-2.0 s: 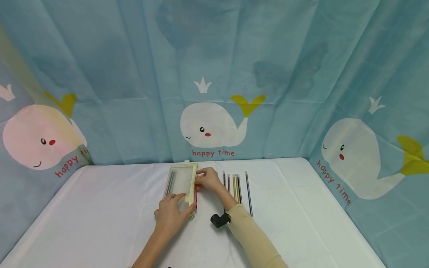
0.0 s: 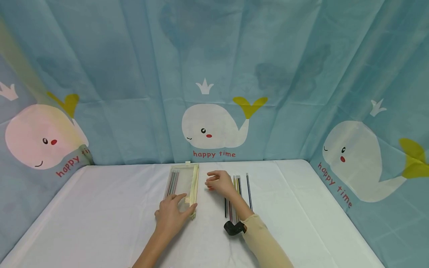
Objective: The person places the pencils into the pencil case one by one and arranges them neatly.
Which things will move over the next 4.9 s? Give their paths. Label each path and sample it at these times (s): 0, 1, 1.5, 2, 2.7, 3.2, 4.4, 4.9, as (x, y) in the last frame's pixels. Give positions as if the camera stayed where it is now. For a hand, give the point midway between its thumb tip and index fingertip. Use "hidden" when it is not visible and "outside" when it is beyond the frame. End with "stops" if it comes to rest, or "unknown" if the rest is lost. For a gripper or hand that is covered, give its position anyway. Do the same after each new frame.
dark green pencil: (225, 201) (225, 201) (223, 196) (220, 197) (217, 197) (217, 196) (214, 193) (211, 194)
right hand: (202, 180) (218, 180) (217, 182) (212, 186) (211, 188) (212, 186) (208, 183) (205, 184)

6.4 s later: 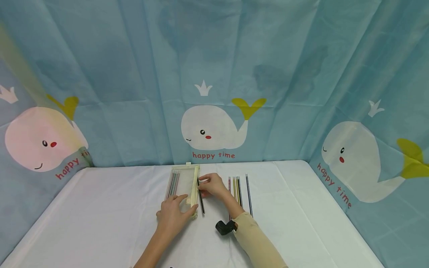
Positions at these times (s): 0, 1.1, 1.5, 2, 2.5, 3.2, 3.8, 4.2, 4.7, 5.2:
dark green pencil: (200, 195) (191, 186) (189, 186) (179, 186) (179, 186) (179, 186) hidden hidden hidden hidden
red pencil: (230, 188) (230, 188) (230, 188) (230, 188) (230, 188) (230, 188) (230, 188) (226, 205) stops
right hand: (193, 186) (187, 183) (186, 184) (191, 184) (201, 184) (213, 183) (223, 182) (221, 185) (218, 189) (217, 190)

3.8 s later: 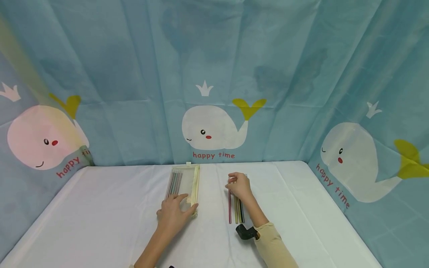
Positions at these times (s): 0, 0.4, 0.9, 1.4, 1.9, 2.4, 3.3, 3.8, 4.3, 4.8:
red pencil: (230, 200) (228, 200) (226, 201) (225, 201) (223, 201) (223, 200) (221, 198) (217, 197) (213, 196) (206, 196)
right hand: (223, 182) (220, 185) (217, 188) (217, 189) (217, 188) (216, 187) (215, 185) (212, 184) (206, 183) (200, 182)

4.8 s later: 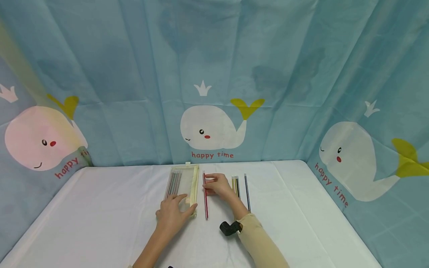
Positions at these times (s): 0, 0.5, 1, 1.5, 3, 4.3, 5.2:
red pencil: (205, 196) (200, 194) (196, 195) hidden hidden hidden hidden
yellow pencil: (233, 187) (233, 187) (233, 187) (233, 187) (233, 187) (233, 187) (230, 200)
right hand: (199, 182) (194, 180) (190, 179) (188, 180) (205, 181) (227, 178) (222, 183)

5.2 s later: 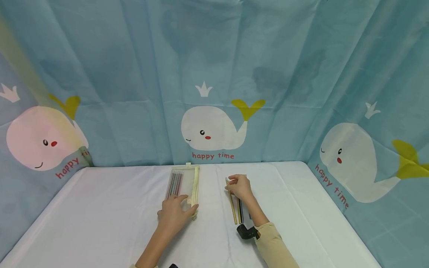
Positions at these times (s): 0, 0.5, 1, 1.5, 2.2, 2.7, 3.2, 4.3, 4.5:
yellow pencil: (231, 201) (230, 201) (226, 203) (225, 203) (225, 202) (222, 200) (220, 201) (209, 198) (208, 198)
right hand: (223, 184) (220, 188) (218, 191) (219, 190) (217, 188) (215, 186) (213, 186) (201, 185) (199, 184)

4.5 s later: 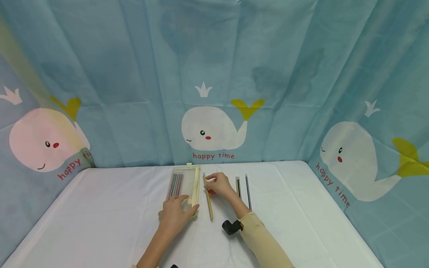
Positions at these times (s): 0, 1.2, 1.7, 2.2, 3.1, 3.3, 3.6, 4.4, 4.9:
yellow pencil: (208, 197) (199, 195) (196, 193) (193, 188) (182, 186) stops
right hand: (200, 184) (192, 181) (190, 180) (189, 181) (197, 184) (200, 184) (206, 184) (216, 183) (222, 182)

